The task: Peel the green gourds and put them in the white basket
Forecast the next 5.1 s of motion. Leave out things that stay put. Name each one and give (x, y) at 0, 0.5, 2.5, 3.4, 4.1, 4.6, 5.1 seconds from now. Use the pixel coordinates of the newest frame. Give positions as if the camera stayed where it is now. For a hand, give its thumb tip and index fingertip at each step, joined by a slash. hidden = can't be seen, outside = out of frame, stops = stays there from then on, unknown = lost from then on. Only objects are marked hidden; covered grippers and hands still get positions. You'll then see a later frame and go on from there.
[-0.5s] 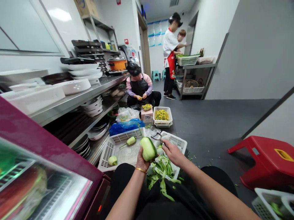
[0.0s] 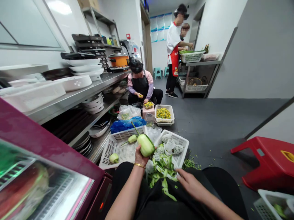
green gourd with long stem: (146, 145) (145, 147) (145, 146) (151, 150) (150, 149) (148, 150) (145, 146)
metal vegetable peeler: (173, 169) (166, 185) (170, 179) (157, 139) (155, 140) (160, 144) (165, 148)
left hand: (141, 145)/(142, 140) (140, 144)/(145, 140) (142, 144)/(146, 140) (149, 148)/(150, 141) (145, 146)/(149, 141) (143, 145)/(148, 144) (139, 142)/(143, 140)
right hand: (176, 178)/(170, 173) (169, 185)/(163, 180) (172, 185)/(168, 183) (161, 144)/(158, 142) (160, 149)/(157, 146) (165, 151)/(162, 149) unknown

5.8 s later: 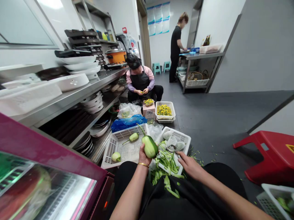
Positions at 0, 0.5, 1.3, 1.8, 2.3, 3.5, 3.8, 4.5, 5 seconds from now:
green gourd with long stem: (150, 147) (145, 145) (152, 150) (151, 147) (147, 144) (156, 148) (152, 148) (151, 146) (148, 144)
metal vegetable peeler: (173, 150) (175, 175) (163, 143) (171, 153) (170, 157) (166, 145) (159, 143) (161, 139) (166, 157)
left hand: (144, 143)/(150, 141) (140, 142)/(144, 139) (148, 143)/(152, 142) (145, 142)/(150, 141) (140, 142)/(147, 139) (153, 145)/(156, 139) (151, 146)/(153, 143) (148, 142)/(151, 141) (143, 141)/(147, 140)
right hand: (178, 159)/(174, 155) (178, 182)/(174, 181) (168, 148)/(165, 146) (178, 167)/(173, 165) (174, 167)/(170, 162) (163, 148)/(162, 147) (159, 146)/(158, 144) (165, 142)/(163, 144) (169, 162)/(167, 164)

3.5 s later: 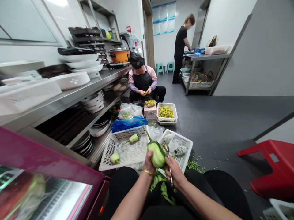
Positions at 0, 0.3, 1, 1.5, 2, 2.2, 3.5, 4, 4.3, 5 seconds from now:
green gourd with long stem: (156, 155) (154, 156) (153, 155) (151, 152) (152, 151) (151, 151) (149, 151) (151, 151) (148, 151) (145, 151)
metal vegetable peeler: (167, 152) (160, 149) (162, 144) (167, 164) (156, 154) (173, 172) (170, 174) (163, 173) (154, 154) (162, 172)
left hand: (153, 152)/(157, 145) (151, 152)/(154, 148) (148, 147)/(152, 145) (143, 145)/(147, 144) (142, 146)/(144, 143) (141, 144)/(146, 143) (140, 148)/(148, 143) (142, 148)/(146, 145) (141, 147)/(146, 144) (136, 146)/(139, 145)
right hand: (164, 156)/(163, 153) (160, 153)/(159, 150) (166, 149)/(164, 150) (171, 171)/(168, 173) (161, 165)/(160, 161) (176, 176)/(173, 174) (173, 179)/(170, 178) (165, 173)/(163, 172) (159, 162)/(157, 158) (164, 176)/(162, 172)

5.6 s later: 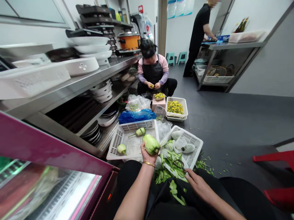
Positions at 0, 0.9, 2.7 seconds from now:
green gourd with long stem: (151, 145) (129, 143) (129, 143)
metal vegetable peeler: (181, 166) (183, 179) (184, 162)
left hand: (144, 141)/(150, 139) (153, 145)/(154, 145) (169, 152)/(163, 149)
right hand: (185, 175)/(181, 174) (189, 184)/(184, 181) (193, 166)/(189, 166)

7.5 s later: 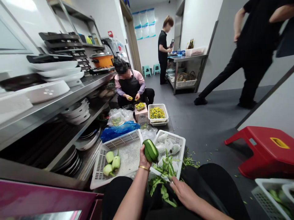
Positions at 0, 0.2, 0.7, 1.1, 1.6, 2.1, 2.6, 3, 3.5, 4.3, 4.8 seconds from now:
metal vegetable peeler: (168, 177) (171, 156) (167, 173) (157, 154) (159, 144) (170, 173) (164, 180) (155, 156) (156, 143) (157, 158) (154, 144)
left hand: (144, 145)/(150, 145) (144, 145)/(150, 145) (143, 145)/(147, 145) (141, 146)/(146, 146) (143, 147)/(150, 147) (138, 145)/(144, 144) (138, 146)/(141, 144) (140, 146)/(143, 145) (146, 148)/(147, 143) (139, 146)/(142, 145) (145, 148)/(147, 144)
right hand: (171, 183)/(169, 184) (173, 165)/(174, 171) (169, 178)/(168, 180) (162, 162)/(161, 161) (163, 149)/(163, 152) (172, 178)/(172, 180) (168, 185)/(167, 184) (160, 165)/(160, 163) (159, 146)/(159, 149) (159, 168)/(158, 165) (158, 151)/(157, 152)

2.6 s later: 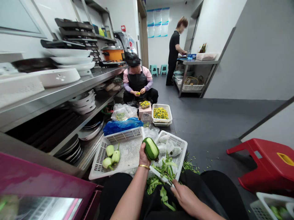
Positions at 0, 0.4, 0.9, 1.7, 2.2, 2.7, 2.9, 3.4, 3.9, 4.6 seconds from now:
green gourd: (151, 149) (151, 150) (156, 152) (150, 149) (156, 152) (153, 150) (154, 150) (151, 149) stops
metal vegetable peeler: (167, 180) (160, 155) (162, 142) (162, 158) (160, 142) (167, 150) (157, 145) (170, 150) (176, 187) (173, 186)
left hand: (144, 142)/(146, 141) (146, 143)/(149, 143) (152, 146)/(153, 141) (144, 143)/(147, 142) (151, 145)/(153, 142) (147, 143)/(151, 143) (148, 144)/(149, 140) (144, 142)/(150, 142) (142, 142)/(145, 139) (142, 143)/(148, 139)
right hand: (172, 185)/(170, 184) (165, 164)/(164, 162) (166, 146)/(165, 148) (164, 167)/(163, 164) (164, 150)/(163, 151) (173, 158)/(170, 159) (162, 152)/(161, 151) (175, 158)/(172, 160) (178, 193)/(177, 194) (175, 189)/(173, 192)

